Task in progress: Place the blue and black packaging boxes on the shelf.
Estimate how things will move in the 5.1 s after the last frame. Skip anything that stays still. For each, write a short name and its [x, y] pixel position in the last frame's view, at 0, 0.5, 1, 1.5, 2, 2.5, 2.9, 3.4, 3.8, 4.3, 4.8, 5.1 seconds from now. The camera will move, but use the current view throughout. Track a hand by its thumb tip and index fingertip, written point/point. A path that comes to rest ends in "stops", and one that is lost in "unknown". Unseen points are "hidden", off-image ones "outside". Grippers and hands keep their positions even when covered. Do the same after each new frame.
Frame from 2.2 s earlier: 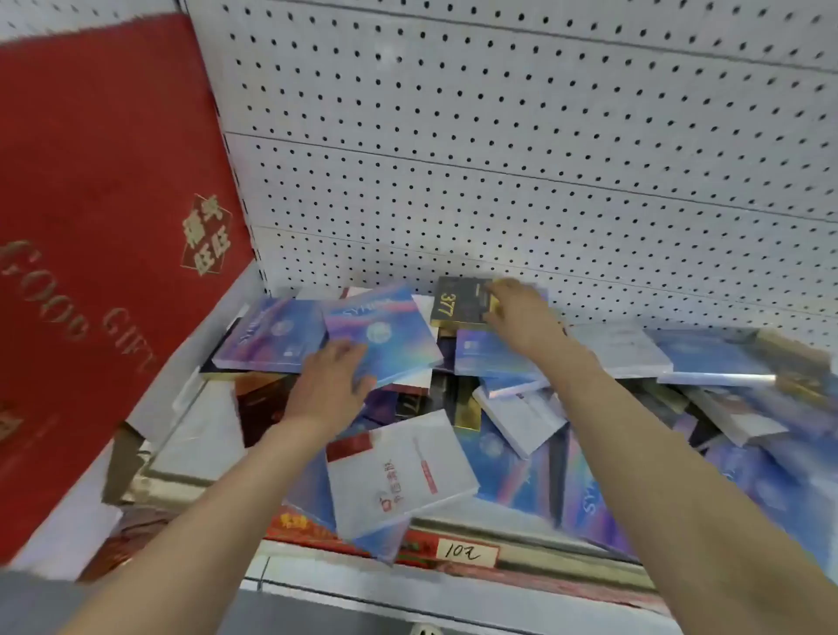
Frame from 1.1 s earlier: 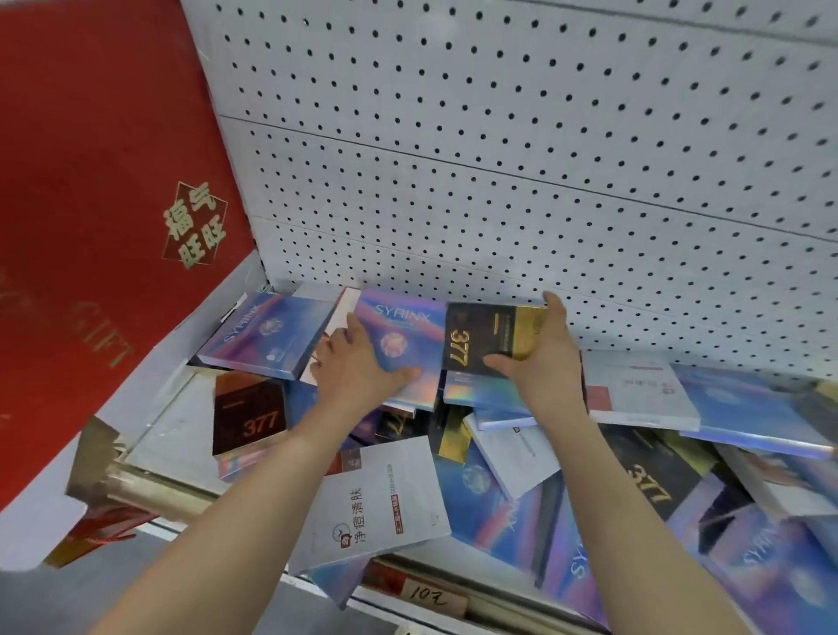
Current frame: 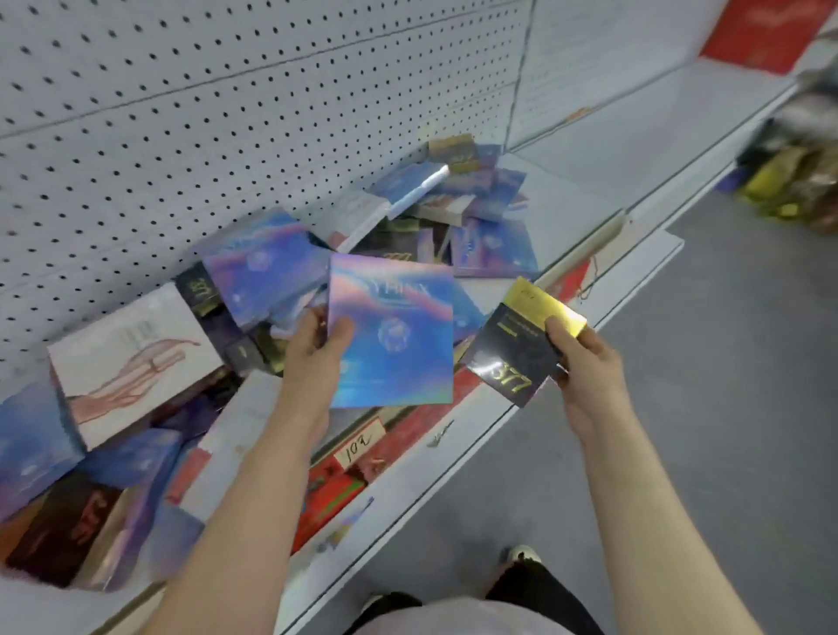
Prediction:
iridescent blue SYRINX box: [392, 331] [687, 305] [778, 221] [836, 132] [821, 71] [773, 43] [750, 41] [744, 42] [751, 37] [712, 43] [700, 44] [701, 42]
black and gold 377 box: [524, 342] [793, 347] outside outside outside [812, 44] [734, 37] [712, 48] stops
left hand: [351, 322]/[353, 314] [655, 284]/[656, 285] [746, 207]/[749, 207] [805, 125]/[812, 126] [800, 66]/[798, 70] [751, 45]/[754, 44] [732, 48]/[736, 47] [729, 48]/[728, 51] [738, 42]/[727, 52] [702, 74]/[689, 69] [693, 76]/[678, 68] [692, 76]/[678, 67]
right hand: [549, 324]/[546, 323] [824, 332]/[816, 326] outside outside outside [816, 34]/[814, 35] [740, 29]/[734, 28] [719, 39]/[714, 37] [739, 23]/[729, 26] [707, 29]/[706, 24] stops

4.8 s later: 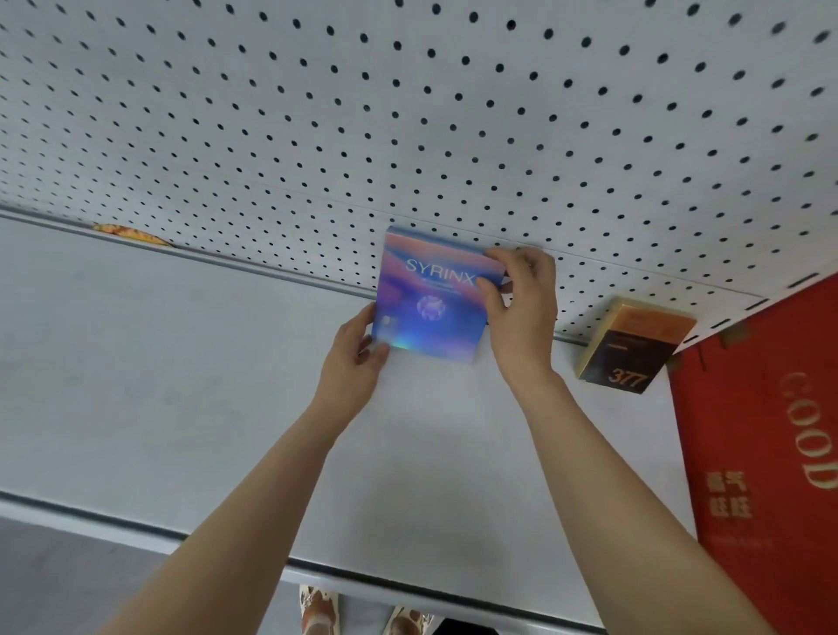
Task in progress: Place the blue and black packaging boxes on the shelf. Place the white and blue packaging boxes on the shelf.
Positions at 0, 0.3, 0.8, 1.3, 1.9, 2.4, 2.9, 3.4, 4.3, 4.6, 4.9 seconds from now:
iridescent blue SYRINX box: [433, 297] [454, 296] [451, 295] [460, 292] stops
left hand: [381, 346]/[376, 304] [399, 347]/[396, 305] [399, 347]/[391, 304] [329, 385]/[339, 359] outside outside outside outside outside outside outside
right hand: [488, 284]/[486, 254] [511, 283]/[511, 254] [506, 283]/[506, 254] [458, 336]/[483, 299] outside outside outside outside outside outside outside

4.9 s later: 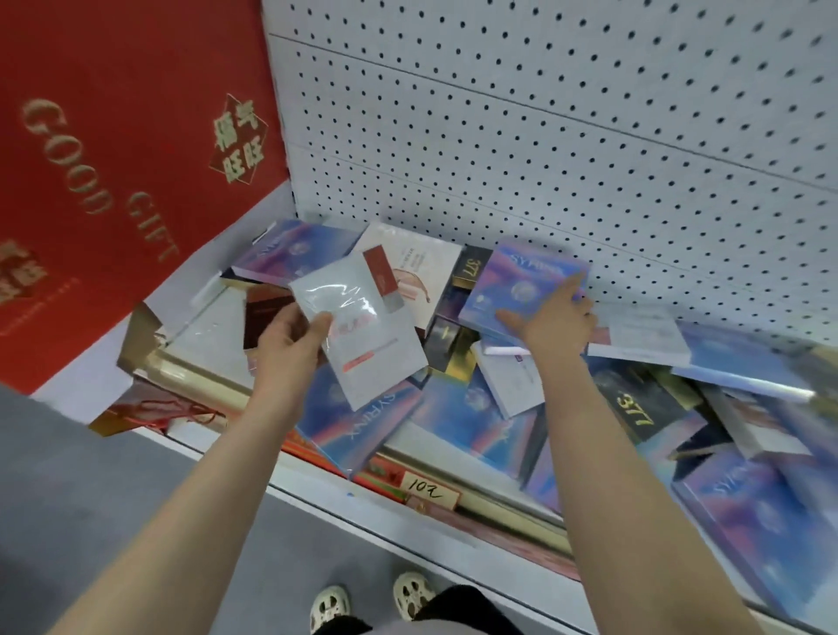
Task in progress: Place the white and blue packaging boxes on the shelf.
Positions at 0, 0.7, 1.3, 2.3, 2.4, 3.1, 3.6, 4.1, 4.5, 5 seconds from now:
white box with red corner: [359, 327] [464, 416] outside outside outside outside outside outside outside outside
iridescent blue SYRINX box: [524, 292] [609, 480] outside outside outside outside outside outside stops
left hand: [329, 314]/[328, 304] [442, 369]/[447, 380] outside outside outside outside outside outside outside outside
right hand: [497, 312]/[584, 278] [676, 483]/[662, 489] outside outside unknown

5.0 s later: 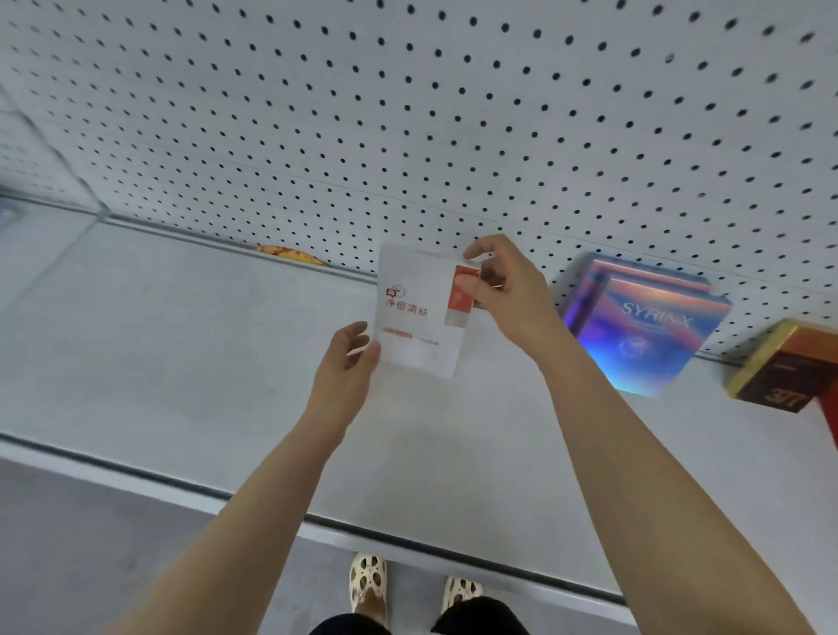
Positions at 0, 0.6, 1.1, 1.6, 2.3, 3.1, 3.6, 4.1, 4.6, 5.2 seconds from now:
white box with red corner: [424, 310] [375, 261] [376, 258] [379, 246] stops
left hand: [373, 340]/[367, 321] [339, 307]/[341, 279] [336, 306]/[325, 278] [228, 462]/[238, 443] outside outside outside outside outside outside
right hand: [461, 280]/[467, 263] [407, 239]/[408, 210] [406, 244]/[418, 206] [351, 416]/[355, 380] outside outside outside outside outside outside

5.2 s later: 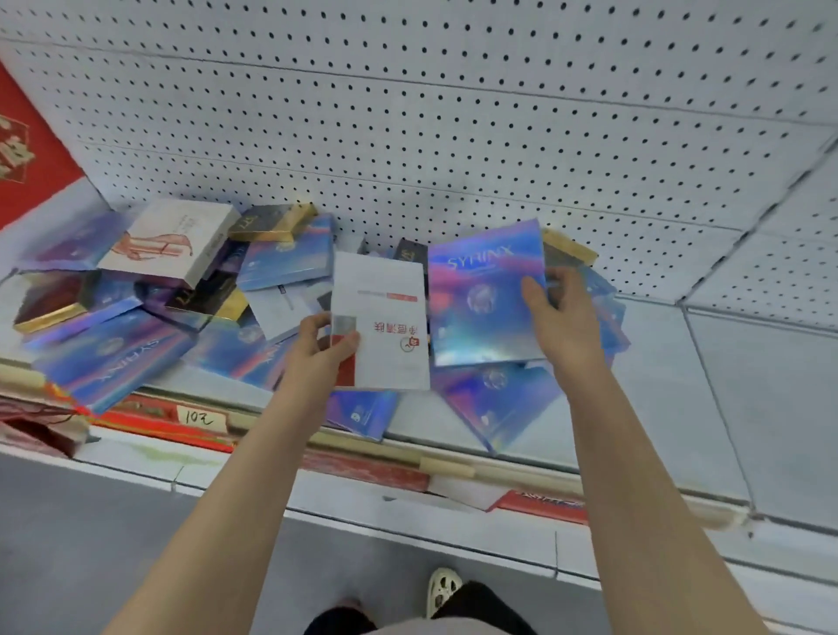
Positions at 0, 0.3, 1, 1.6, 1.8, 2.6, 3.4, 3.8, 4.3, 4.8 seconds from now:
white box with red corner: [380, 321] [415, 368] [629, 589] outside outside outside outside outside outside outside
iridescent blue SYRINX box: [487, 295] [553, 374] outside outside outside outside outside outside stops
left hand: [355, 338]/[341, 321] [384, 404]/[391, 351] [642, 519]/[633, 508] outside outside outside outside outside outside outside
right hand: [528, 278]/[537, 276] [594, 381]/[609, 383] outside outside outside outside outside outside outside outside

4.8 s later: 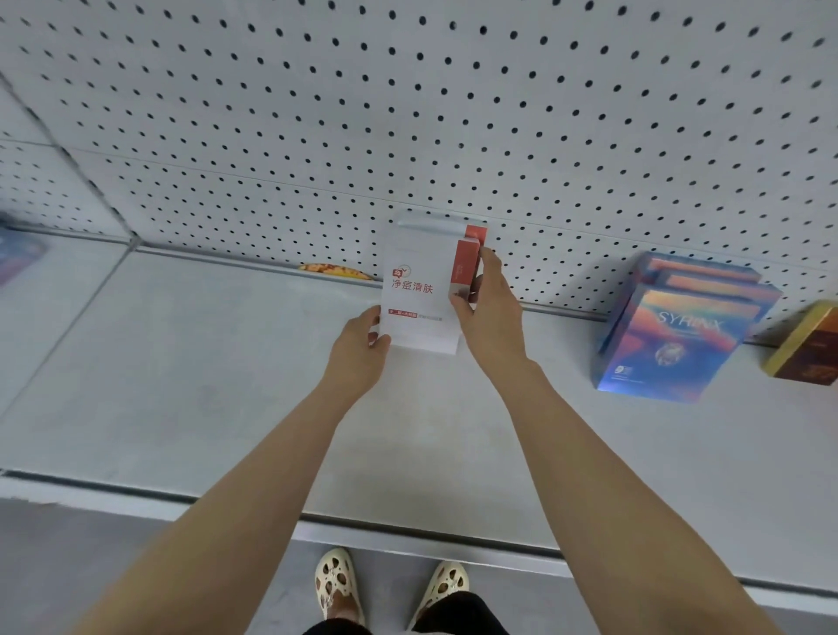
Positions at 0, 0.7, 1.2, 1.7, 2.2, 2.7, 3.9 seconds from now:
white box with red corner: [427, 289] [405, 313] hidden hidden hidden hidden hidden
left hand: [384, 335]/[380, 305] [131, 517]/[138, 483] outside outside outside outside outside
right hand: [455, 293]/[478, 248] [287, 443]/[292, 418] outside outside outside outside outside

